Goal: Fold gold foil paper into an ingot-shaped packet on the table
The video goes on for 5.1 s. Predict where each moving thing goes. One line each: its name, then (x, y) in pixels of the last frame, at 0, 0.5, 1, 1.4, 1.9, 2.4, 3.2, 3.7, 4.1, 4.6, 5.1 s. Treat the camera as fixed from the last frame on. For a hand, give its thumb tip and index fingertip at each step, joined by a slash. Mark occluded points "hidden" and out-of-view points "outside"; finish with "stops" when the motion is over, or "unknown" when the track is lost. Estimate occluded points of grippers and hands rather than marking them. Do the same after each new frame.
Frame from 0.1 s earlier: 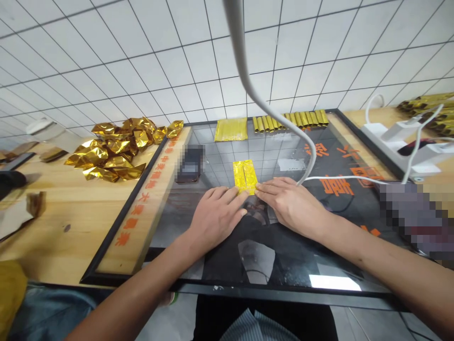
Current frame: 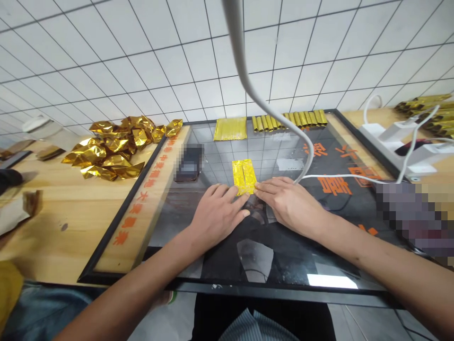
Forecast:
left hand: (247, 210)/(247, 196) (256, 213)/(251, 198) (256, 211)/(251, 198) (256, 211)/(252, 200) (242, 200)/(241, 198) (240, 208)/(243, 197) (246, 212)/(246, 197) (242, 213)/(243, 197) (235, 214)/(239, 198) (251, 219)/(244, 207) (252, 219)/(249, 206)

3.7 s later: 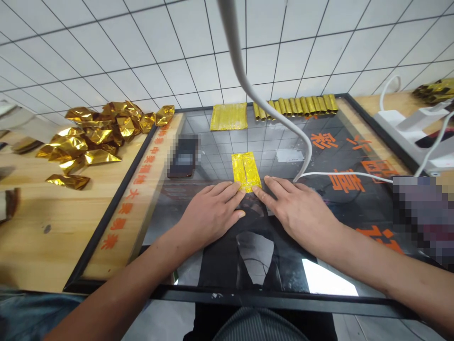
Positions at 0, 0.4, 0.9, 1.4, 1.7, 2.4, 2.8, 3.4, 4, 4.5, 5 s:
folded gold foil sheet: (246, 171) (246, 173) (245, 171) (245, 169) (245, 170) (245, 172) (246, 172) (246, 172) (260, 179) (256, 187) (252, 188)
left hand: (243, 213)/(243, 194) (235, 213)/(239, 195) (253, 219)/(244, 205) (253, 219)/(250, 204) (254, 219)/(250, 205) (242, 215)/(241, 195) (240, 213)/(241, 196) (239, 192)/(245, 188) (248, 201)/(249, 192) (229, 184)/(243, 175) (228, 188)/(244, 183)
right hand: (274, 202)/(255, 188) (275, 201)/(258, 187) (275, 200)/(260, 188) (271, 196)/(256, 183) (271, 196)/(262, 185) (275, 197)/(265, 191) (275, 193)/(265, 189) (286, 180)/(265, 171) (287, 171)/(269, 162) (279, 176)/(266, 170) (276, 186)/(263, 183)

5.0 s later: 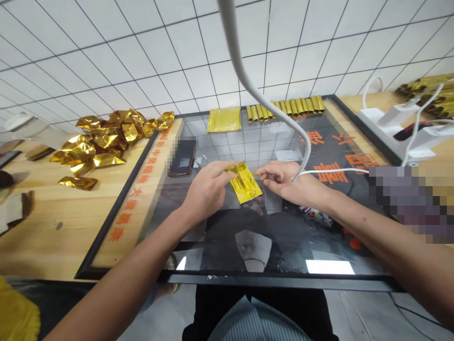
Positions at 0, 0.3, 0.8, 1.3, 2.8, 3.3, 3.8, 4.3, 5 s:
folded gold foil sheet: (245, 183) (243, 183) (243, 180) (242, 180) (239, 177) stops
left hand: (222, 184)/(238, 179) (248, 207)/(241, 199) (244, 199)/(242, 200) (246, 201)/(241, 193) (243, 195)/(243, 195) (239, 194)/(238, 194) (238, 190)/(237, 197) (235, 188)/(231, 196) (238, 193)/(236, 197)
right hand: (266, 180)/(255, 178) (267, 186)/(255, 185) (265, 189)/(254, 188) (260, 185)/(256, 188) (255, 189)/(249, 190) (253, 186)/(252, 189) (253, 185)/(252, 189) (251, 182)/(255, 188) (252, 181)/(257, 188)

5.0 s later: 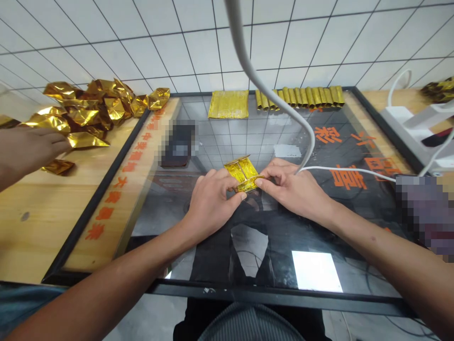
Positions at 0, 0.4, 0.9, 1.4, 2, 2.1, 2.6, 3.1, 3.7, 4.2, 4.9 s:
left hand: (242, 192)/(239, 196) (241, 188)/(237, 197) (239, 186)/(233, 197) (239, 187)/(232, 196) (236, 188)/(240, 182) (236, 188)/(245, 182) (237, 189)/(250, 186) stops
right hand: (258, 180)/(263, 188) (257, 180)/(264, 185) (257, 180)/(265, 184) (258, 181)/(265, 183) (258, 181)/(266, 181) (257, 181)/(265, 181) (261, 179)/(264, 178) (270, 176)/(261, 177) (278, 187)/(261, 179) (285, 193)/(264, 181) (281, 186)/(263, 173)

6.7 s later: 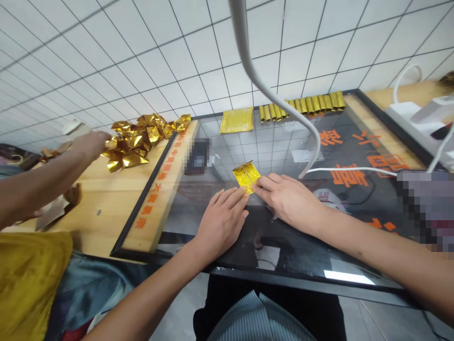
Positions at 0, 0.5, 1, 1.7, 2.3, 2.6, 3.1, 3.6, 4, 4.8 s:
left hand: (245, 210)/(250, 197) (251, 206)/(253, 194) (254, 206)/(254, 192) (256, 204)/(255, 193) (246, 213)/(249, 198) (245, 212)/(249, 198) (245, 212)/(249, 200) (253, 207)/(256, 204) (254, 205)/(261, 195) (258, 205)/(263, 191)
right hand: (264, 197)/(255, 193) (265, 194)/(255, 192) (272, 189)/(252, 190) (276, 189)/(252, 191) (275, 191)/(251, 192) (276, 192)/(252, 194) (276, 192)/(251, 193) (274, 188)/(254, 188) (287, 180)/(263, 176) (268, 180)/(262, 172)

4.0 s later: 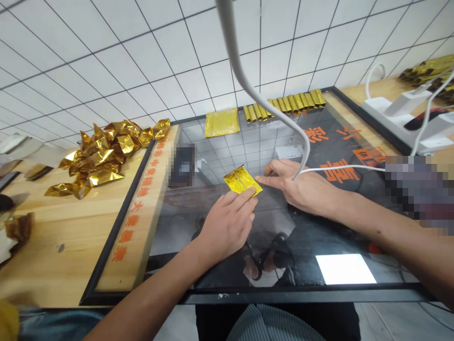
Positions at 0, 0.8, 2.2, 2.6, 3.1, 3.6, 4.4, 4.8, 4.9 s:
left hand: (253, 213)/(258, 200) (257, 213)/(259, 196) (258, 212)/(259, 196) (257, 211)/(259, 196) (257, 212)/(259, 197) (255, 213)/(255, 197) (251, 216)/(254, 198) (238, 226)/(243, 205) (238, 225)/(242, 205)
right hand: (283, 182)/(258, 180) (263, 184)/(256, 175) (259, 180)/(267, 181) (257, 180)/(267, 181) (263, 184)/(266, 182) (260, 185)/(265, 184) (253, 185)/(264, 183) stops

